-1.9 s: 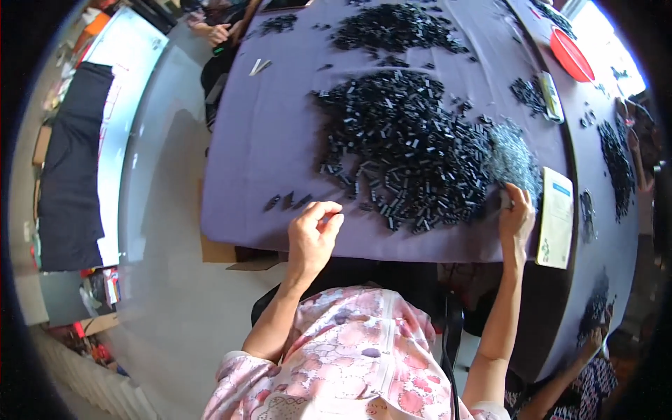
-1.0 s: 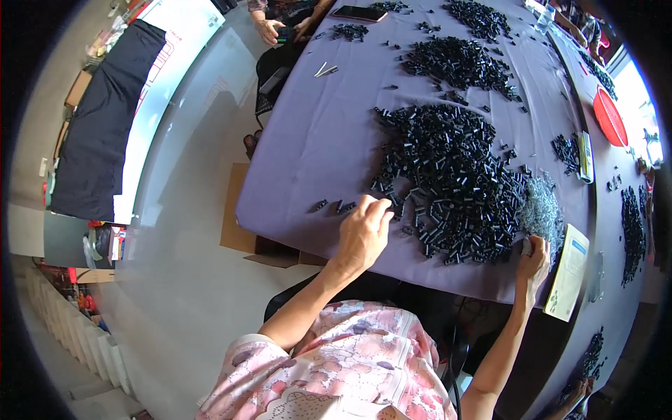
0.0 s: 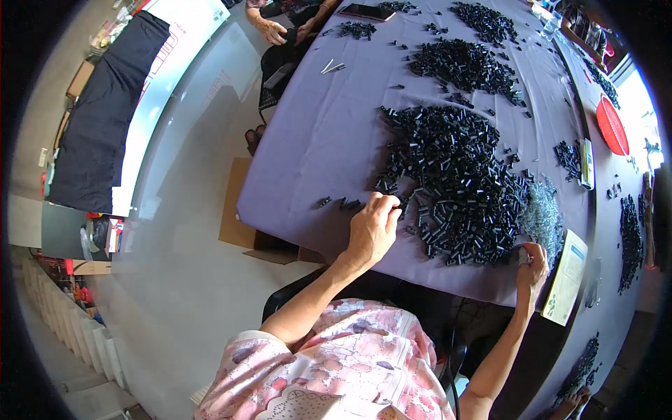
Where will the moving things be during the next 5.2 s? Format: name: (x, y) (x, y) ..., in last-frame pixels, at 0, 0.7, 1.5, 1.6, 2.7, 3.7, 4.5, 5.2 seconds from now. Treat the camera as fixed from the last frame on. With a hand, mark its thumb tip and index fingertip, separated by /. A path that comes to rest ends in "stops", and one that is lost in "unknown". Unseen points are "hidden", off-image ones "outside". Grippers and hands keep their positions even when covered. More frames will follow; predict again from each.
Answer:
left hand: (398, 210)/(395, 204) (391, 208)/(391, 200) (392, 209)/(393, 203) (391, 209)/(393, 203) (396, 209)/(396, 203) (447, 267)/(448, 265) (448, 255)/(441, 273) (432, 249)/(429, 257)
right hand: (529, 257)/(528, 247) (521, 263)/(523, 246) (515, 263)/(522, 247) (515, 263)/(521, 247) (523, 266)/(523, 251) (458, 279)/(458, 265) (472, 276)/(470, 266) (473, 266)/(473, 250)

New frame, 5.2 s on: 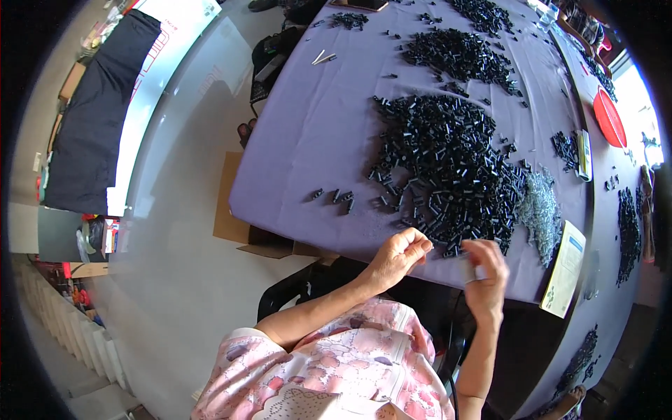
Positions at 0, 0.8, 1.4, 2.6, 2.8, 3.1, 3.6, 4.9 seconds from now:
small black plastic clip piece: hidden hidden (416, 234) (407, 221) stops
left hand: (430, 241)/(427, 250) (394, 210)/(393, 203) (411, 236)/(413, 228) (396, 224)/(400, 217) (397, 223)/(400, 214) (398, 220)/(400, 215) (397, 221)/(400, 214) (397, 219)/(402, 208)
right hand: (471, 259)/(472, 243) (433, 270)/(428, 255) (434, 256)/(427, 237) (428, 221)/(423, 204) (425, 205)/(422, 192) (424, 198)/(423, 189) (426, 243)/(419, 219) (413, 237)/(411, 222)

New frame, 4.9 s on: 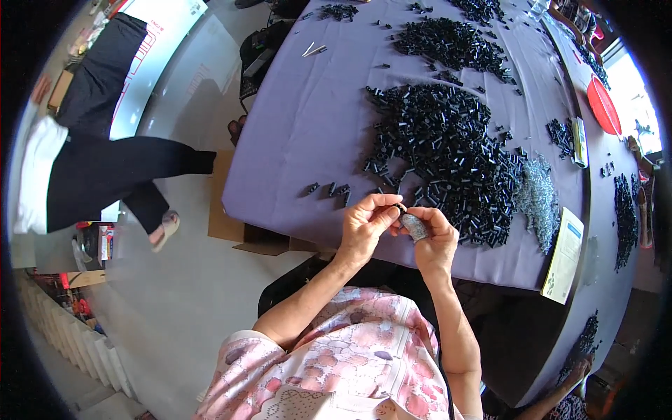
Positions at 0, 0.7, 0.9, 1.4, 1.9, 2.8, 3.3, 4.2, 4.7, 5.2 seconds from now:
small black plastic clip piece: (401, 208) (404, 207) (403, 205) (407, 211) (401, 210) (404, 211) (399, 227) (394, 228) (394, 222) (394, 216)
left hand: (393, 210)/(397, 199) (400, 210)/(401, 198) (395, 209)/(398, 196) (402, 213)/(406, 204) (392, 213)/(395, 200) (394, 211)/(400, 197) (394, 220)/(394, 197) (389, 223)/(392, 204) (388, 221)/(390, 204) (386, 212)/(387, 197)
right hand: (410, 228)/(408, 212) (408, 220)/(410, 210) (408, 216)/(407, 211) (412, 219)/(411, 215) (406, 224)/(408, 213) (405, 228)/(408, 217) (401, 238)/(396, 214) (391, 238)/(391, 218) (390, 235)/(389, 216) (382, 229)/(389, 202)

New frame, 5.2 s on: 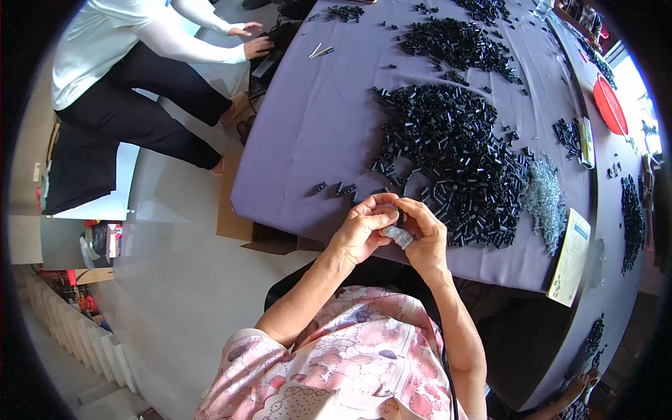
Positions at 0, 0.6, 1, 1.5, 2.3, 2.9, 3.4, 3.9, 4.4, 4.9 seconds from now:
small black plastic clip piece: (401, 216) (400, 213) hidden hidden hidden hidden hidden hidden (339, 182) (339, 182)
left hand: (393, 211)/(394, 197) (394, 219)/(394, 211) (366, 216)/(365, 210) (365, 194)/(358, 183) (346, 183)/(341, 174) (354, 185)/(349, 177) (347, 184)/(343, 176) (350, 185)/(346, 176) outside outside
right hand: (389, 229)/(396, 202) (402, 224)/(408, 202) (421, 212)/(420, 194) (459, 201)/(461, 186) (534, 247)/(536, 234) (536, 242)/(537, 234) (536, 246)/(538, 233) (535, 242)/(537, 226) stops

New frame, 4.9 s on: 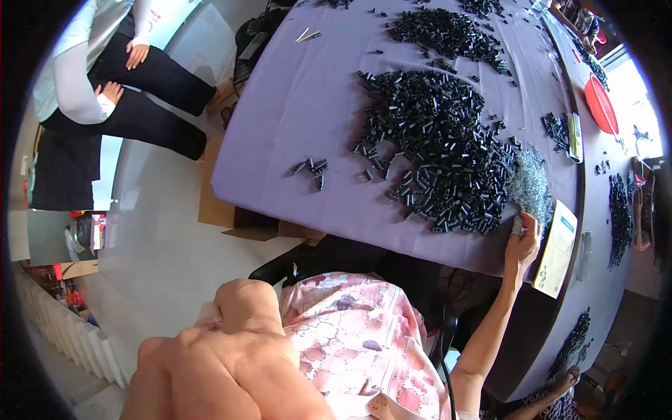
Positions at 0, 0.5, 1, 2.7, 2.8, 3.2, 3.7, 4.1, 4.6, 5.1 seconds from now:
right hand: (520, 234)/(524, 215) (521, 226)/(524, 216) (519, 235)/(523, 223) (407, 237)/(399, 218) (408, 237)/(399, 217) (419, 226)/(407, 205) (417, 225)/(406, 204) (415, 226)/(408, 206) (413, 225)/(406, 209) (412, 227)/(407, 212)

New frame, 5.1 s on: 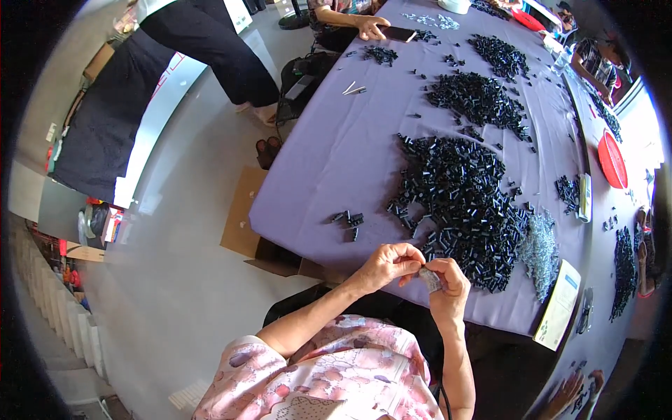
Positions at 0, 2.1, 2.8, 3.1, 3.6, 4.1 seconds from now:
small black plastic clip piece: hidden hidden (422, 266) (421, 265) (428, 258) (432, 253)
tiny metal spring: (423, 266) (404, 254) (417, 264) (416, 263) (419, 255) (425, 252)
left hand: (418, 263)/(422, 264) (395, 253)/(405, 252) (414, 259)/(421, 259) (414, 258)/(421, 258) (414, 253)/(424, 246) (414, 250)/(424, 245)
right hand: (430, 280)/(428, 266) (442, 232)/(440, 217) (426, 293)/(421, 270) (418, 288)/(417, 272) (430, 275)/(432, 261) (435, 262)/(441, 243)

